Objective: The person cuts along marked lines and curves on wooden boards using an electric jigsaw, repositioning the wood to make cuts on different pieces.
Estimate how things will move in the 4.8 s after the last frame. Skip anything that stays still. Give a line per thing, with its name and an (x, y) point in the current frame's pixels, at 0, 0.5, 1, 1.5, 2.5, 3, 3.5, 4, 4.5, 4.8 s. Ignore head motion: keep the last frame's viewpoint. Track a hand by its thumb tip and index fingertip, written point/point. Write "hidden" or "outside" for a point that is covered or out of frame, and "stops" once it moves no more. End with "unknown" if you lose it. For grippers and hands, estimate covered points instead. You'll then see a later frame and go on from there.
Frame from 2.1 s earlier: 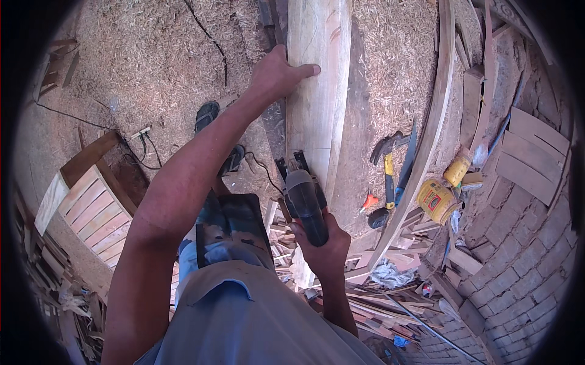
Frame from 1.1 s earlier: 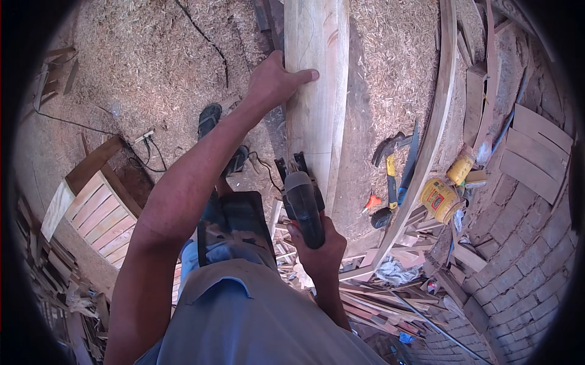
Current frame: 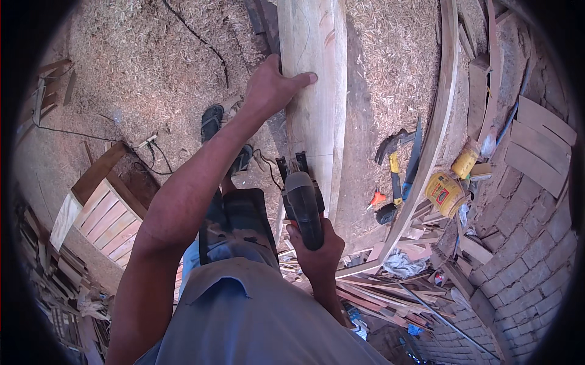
red and black electric jigsaw: (303, 203) (302, 202) (300, 201) (298, 199) (282, 192) (276, 195) (277, 198) (263, 193) (258, 184) (261, 181)
wooden frame with wide scalloped board: (314, 143) (315, 144) (315, 144) (317, 142) (316, 138) (309, 145) (309, 149) (304, 143) (296, 146) (291, 142)
left hand: (314, 78)/(287, 71) (314, 79)/(288, 71) (314, 79)/(289, 72) (312, 80)/(289, 72) (308, 80)/(292, 70) (299, 85)/(286, 73) (298, 86)/(283, 78) (292, 86)/(276, 78) (286, 79)/(272, 74) (284, 76)/(269, 73)
right hand: (290, 228)/(307, 219) (288, 227)/(305, 218) (284, 225)/(301, 219) (277, 225)/(296, 213) (257, 216)/(275, 213) (251, 218)/(268, 215) (251, 219)/(266, 219) (236, 214)/(251, 218) (230, 200)/(245, 204) (234, 193)/(246, 199)

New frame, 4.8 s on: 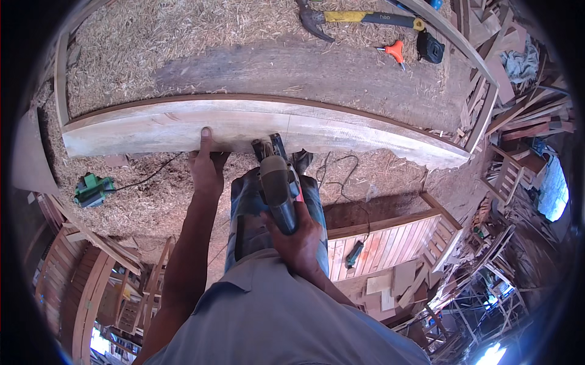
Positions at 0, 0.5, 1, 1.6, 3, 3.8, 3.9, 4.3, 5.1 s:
red and black electric jigsaw: (277, 184) (304, 208) (308, 208) (279, 193) (265, 180) (260, 177) (261, 177) (261, 177) (269, 180)
wooden frame with wide scalloped board: (279, 123) (272, 112) (297, 122) (303, 119) (293, 118) stops
left hand: (205, 130)/(209, 128) (206, 121)/(212, 130) (273, 120)/(266, 107) (283, 116)/(295, 91) (273, 130)/(294, 88) (269, 125)/(286, 86) stops
right hand: (264, 216)/(285, 202) (293, 232)/(307, 217) (296, 225)/(301, 220) (260, 206)/(262, 206) (241, 185)/(246, 186) (235, 186)/(243, 189) (236, 188)/(244, 190) (236, 192)/(251, 193) (247, 193)/(254, 201)

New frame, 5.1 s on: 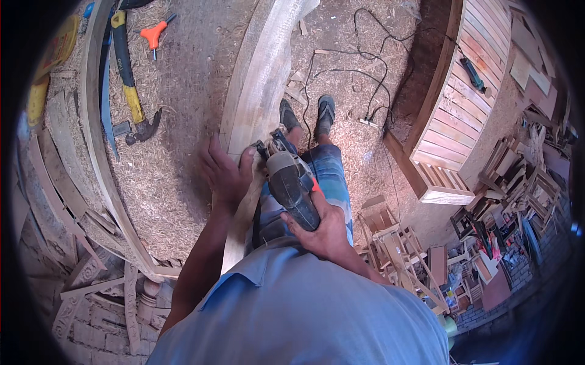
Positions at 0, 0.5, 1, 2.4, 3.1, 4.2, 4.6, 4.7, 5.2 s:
red and black electric jigsaw: (291, 183) (293, 183) (326, 172) (310, 117) (313, 111) (356, 113) (434, 169) (444, 180) (432, 186)
wooden frame with wide scalloped board: (250, 123) (246, 119) (249, 123) (258, 88) (257, 87) (257, 69) (258, 58) (257, 50) (261, 59)
left hand: (250, 148)/(214, 132) (248, 146)/(212, 131) (251, 99)/(223, 74) (267, 98)/(230, 68) (264, 99)/(228, 70) (256, 93)/(224, 69) (263, 79)/(221, 60) (265, 77)/(221, 59) (211, 78)/(184, 73)
right hand: (284, 218)/(303, 204) (283, 215)/(302, 199) (297, 204)/(309, 187) (297, 175)/(309, 160) (305, 175)/(319, 152) (310, 162)/(327, 142) (392, 161)/(399, 149) (407, 163)/(412, 157) (423, 149)/(420, 150)

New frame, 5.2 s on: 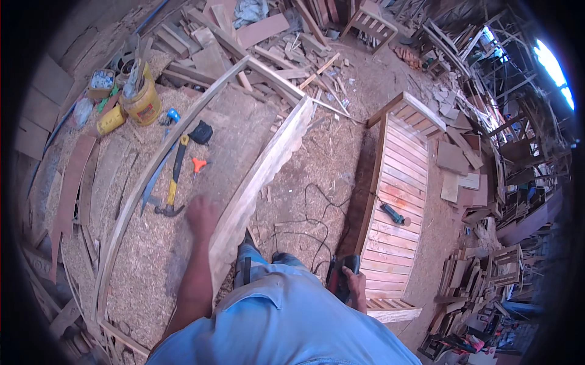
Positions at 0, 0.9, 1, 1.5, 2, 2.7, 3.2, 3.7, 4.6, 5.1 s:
red and black electric jigsaw: (342, 276) (360, 256) (367, 253) (385, 243) (375, 248) stops
wooden frame with wide scalloped board: (239, 205) (232, 189) (227, 186) (205, 173) (200, 178) (231, 210) (238, 235) (237, 236) (369, 187) (195, 198)
left hand: (211, 206)/(198, 196) (235, 230)/(221, 205) (231, 228)/(215, 204) (206, 229)/(193, 198) (200, 228)/(186, 198) (231, 230)/(208, 209) (131, 226)/(119, 223) (122, 237)/(103, 238) outside (214, 353)/(207, 340)
right hand: (342, 267)/(343, 271) (353, 255)/(350, 258) (360, 254)/(356, 256) (381, 256)/(376, 252) (375, 261)/(368, 256) (358, 247)/(349, 248) (244, 228)/(242, 235) (248, 218)/(244, 228) (375, 66)/(340, 49) (336, 98)/(292, 104)

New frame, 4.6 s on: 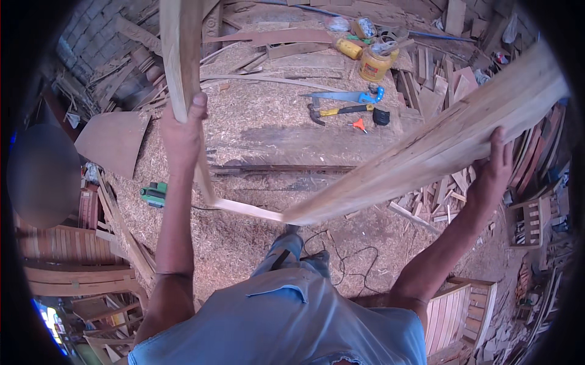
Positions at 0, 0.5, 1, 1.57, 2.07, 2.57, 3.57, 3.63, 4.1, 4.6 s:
wooden frame with wide scalloped board: (448, 141) (368, 88) (319, 77) (323, 92) (339, 122) (337, 114) (306, 131) (297, 133) (274, 163) (273, 151)
left hand: (206, 92)/(203, 97) (215, 151)/(224, 151) (229, 147)/(235, 156) (242, 140)/(241, 148) (250, 137)/(242, 145) (255, 133)/(242, 144) (216, 183)/(209, 182) (203, 177)/(196, 179) (211, 180)/(194, 170) (253, 216)/(246, 219)
right hand: (501, 130)/(494, 124) (471, 141)/(448, 136) (373, 171)/(381, 170) (358, 160)/(368, 165) (354, 169)/(366, 172) (352, 179)/(370, 172) (308, 231)/(311, 234) (292, 229)/(292, 234) (305, 267)/(297, 270) (309, 338)/(307, 337)

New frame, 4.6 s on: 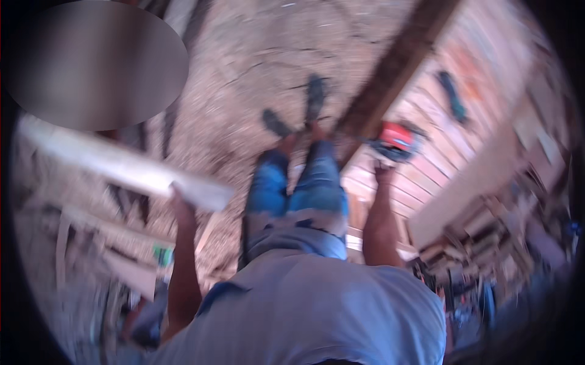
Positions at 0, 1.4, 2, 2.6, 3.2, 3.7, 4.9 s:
red and black electric jigsaw: (397, 141) (247, 145) (211, 171) (210, 178) (210, 182) (212, 186) (210, 191)
wooden frame with wide scalloped board: (96, 157) (103, 137) (100, 159) (105, 166) (111, 174) (112, 170) (110, 162)
left hand: (170, 190)/(178, 190) (223, 190)/(211, 192) (208, 197)/(220, 179) unknown
right hand: (374, 161)/(372, 158) (243, 116)/(257, 121) (234, 174)/(217, 158) (234, 180)/(221, 164) (234, 181)/(220, 167) (240, 186)/(221, 171) (236, 193)/(221, 180)

